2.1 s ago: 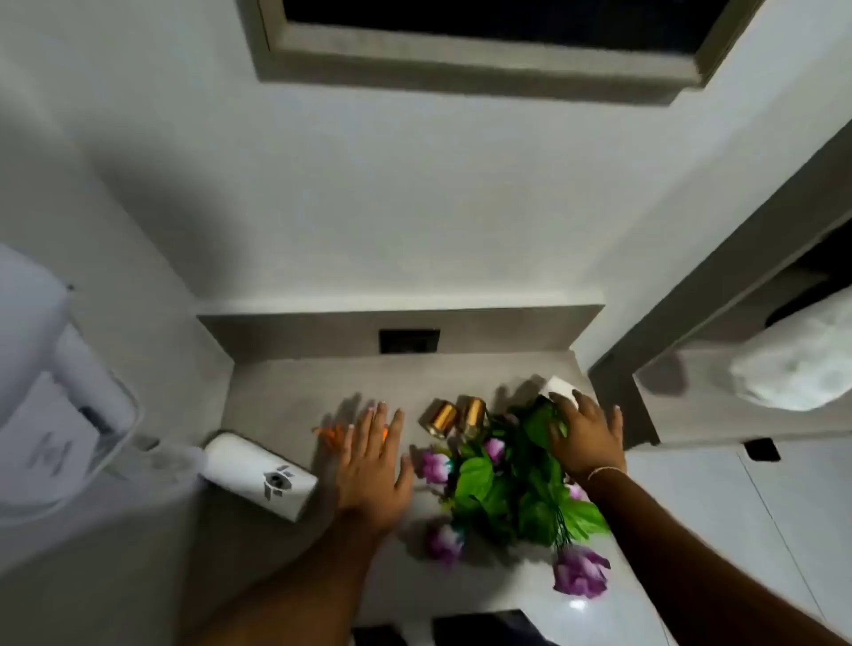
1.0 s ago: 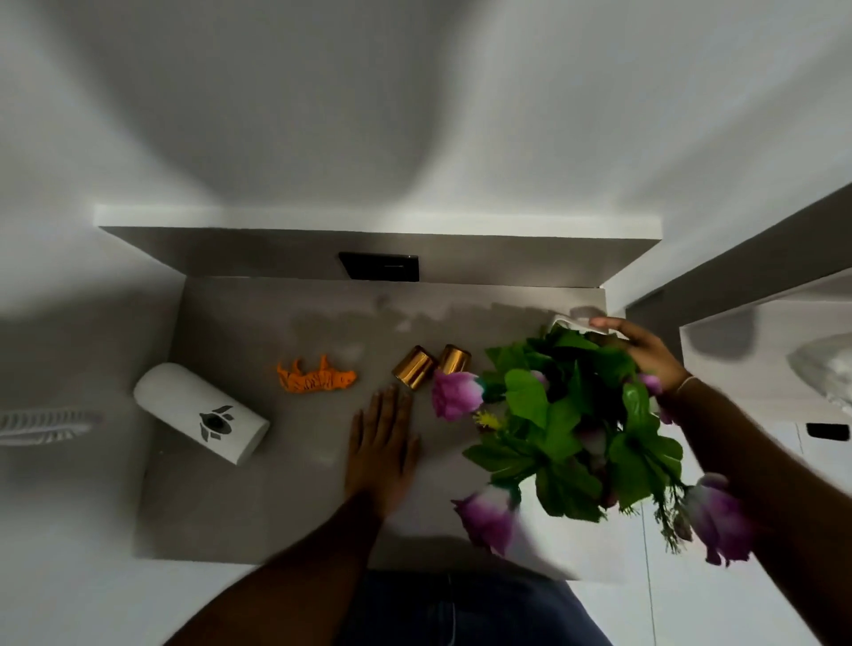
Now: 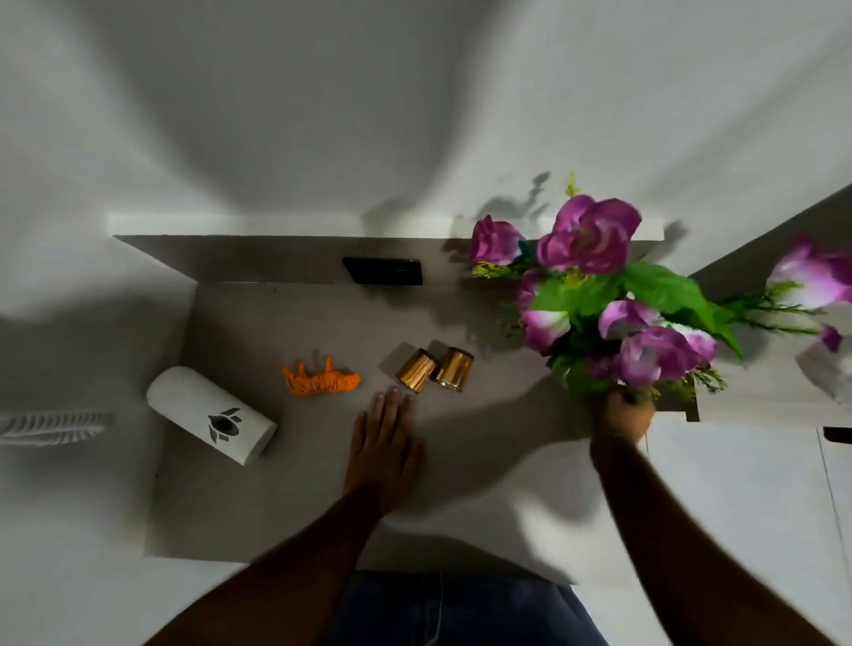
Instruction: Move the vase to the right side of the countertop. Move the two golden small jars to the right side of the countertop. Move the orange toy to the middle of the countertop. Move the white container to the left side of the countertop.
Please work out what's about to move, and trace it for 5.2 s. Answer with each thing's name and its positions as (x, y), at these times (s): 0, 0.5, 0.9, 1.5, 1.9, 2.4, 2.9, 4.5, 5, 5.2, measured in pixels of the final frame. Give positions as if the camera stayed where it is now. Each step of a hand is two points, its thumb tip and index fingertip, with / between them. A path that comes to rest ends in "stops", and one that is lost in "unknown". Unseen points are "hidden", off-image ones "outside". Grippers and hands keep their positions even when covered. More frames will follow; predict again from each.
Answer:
small golden candle jar: (455, 369) (457, 368) (463, 376) (468, 377) (479, 371) stops
orange toy tiger: (321, 381) (321, 381) (321, 381) (321, 381) (321, 381) (321, 381) (312, 372) (140, 425) stops
white container with black emblem: (212, 414) (212, 414) (212, 414) (212, 414) (212, 414) (212, 414) (212, 414) (222, 387) (221, 373) (229, 372)
left hand: (419, 435)/(405, 392) (417, 441)/(405, 396) (410, 444)/(401, 395) (401, 447)/(402, 397) (397, 449)/(400, 398) (396, 449)/(390, 399) (362, 473)/(343, 419) (352, 475)/(350, 435) (354, 475)/(342, 422) (355, 476)/(342, 422)
right hand: (607, 388)/(607, 387) (434, 380)/(468, 379) (446, 389)/(462, 372) (449, 397)/(463, 350) (419, 391)/(403, 365) (389, 401)/(404, 349) (332, 392)/(343, 371) (202, 435)/(244, 375) (203, 401)/(188, 331) (220, 395)/(176, 363)

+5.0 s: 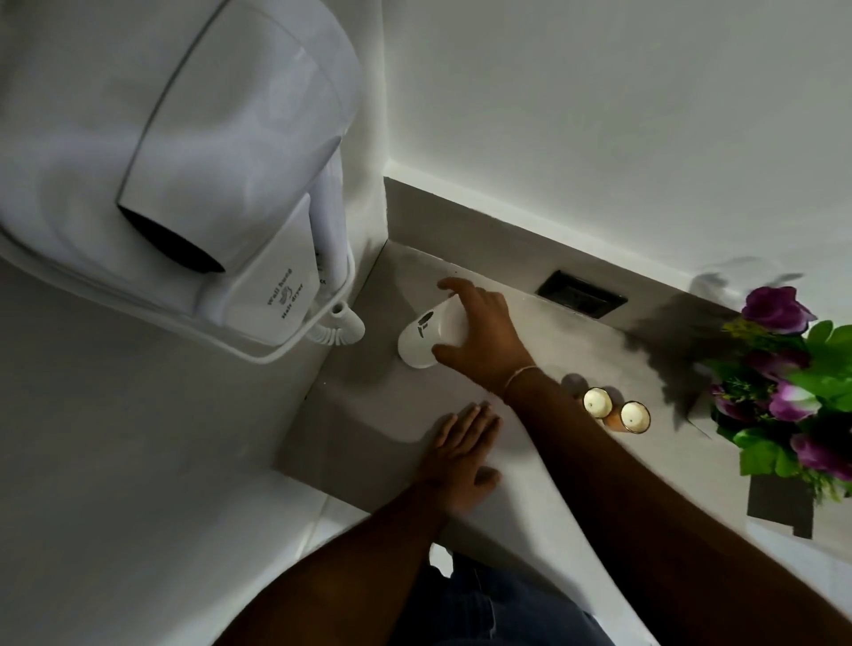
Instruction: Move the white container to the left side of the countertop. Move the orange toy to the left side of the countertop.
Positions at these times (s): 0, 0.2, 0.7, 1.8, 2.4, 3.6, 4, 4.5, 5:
orange toy tiger: (495, 362) (495, 362) (495, 362) (526, 348) (524, 350) (524, 350) (517, 334) (509, 313) (494, 297)
white container with black emblem: (434, 333) (436, 334) (436, 320) (430, 316) (434, 315) (391, 228) stops
left hand: (497, 470)/(495, 417) (496, 471)/(495, 417) (495, 472)/(495, 417) (493, 471)/(494, 418) (435, 420)/(417, 388) (431, 414)/(411, 368) (427, 414)/(415, 375) (469, 401)/(475, 360) (467, 401)/(476, 362)
right hand: (436, 353)/(444, 287) (448, 354)/(416, 310) (440, 336)/(431, 285) (522, 337)/(508, 368) (405, 359)/(455, 314) (391, 271)/(416, 248) (483, 326)/(507, 304) (496, 315)/(505, 319) (490, 306)/(502, 313)

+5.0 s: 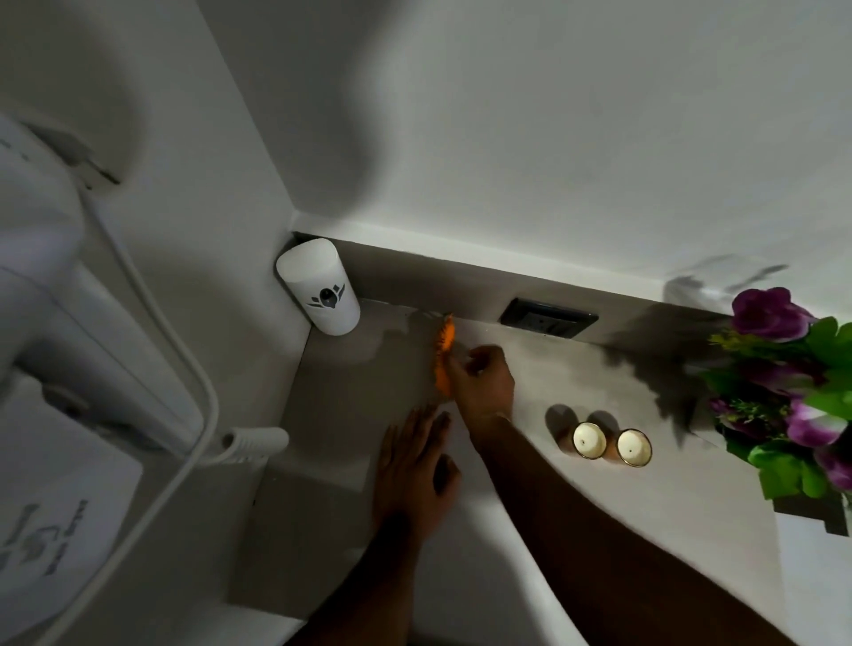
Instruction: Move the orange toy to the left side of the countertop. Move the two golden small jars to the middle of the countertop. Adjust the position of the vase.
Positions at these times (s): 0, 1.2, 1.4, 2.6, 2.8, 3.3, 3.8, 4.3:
white vase with purple flowers: (785, 400) (785, 400) (785, 400) (785, 400) (785, 400) (785, 400) (785, 400) (837, 408)
small golden candle jar: (630, 448) (630, 448) (630, 448) (630, 448) (632, 438) (590, 349) stops
small golden candle jar: (586, 440) (496, 332) stops
right hand: (448, 352)/(463, 358) (480, 343)/(493, 335) (481, 357)/(497, 363) (581, 472)/(627, 492) (598, 431)/(632, 432) (566, 355)/(584, 353) (635, 446)/(673, 459) (696, 424)/(716, 425)

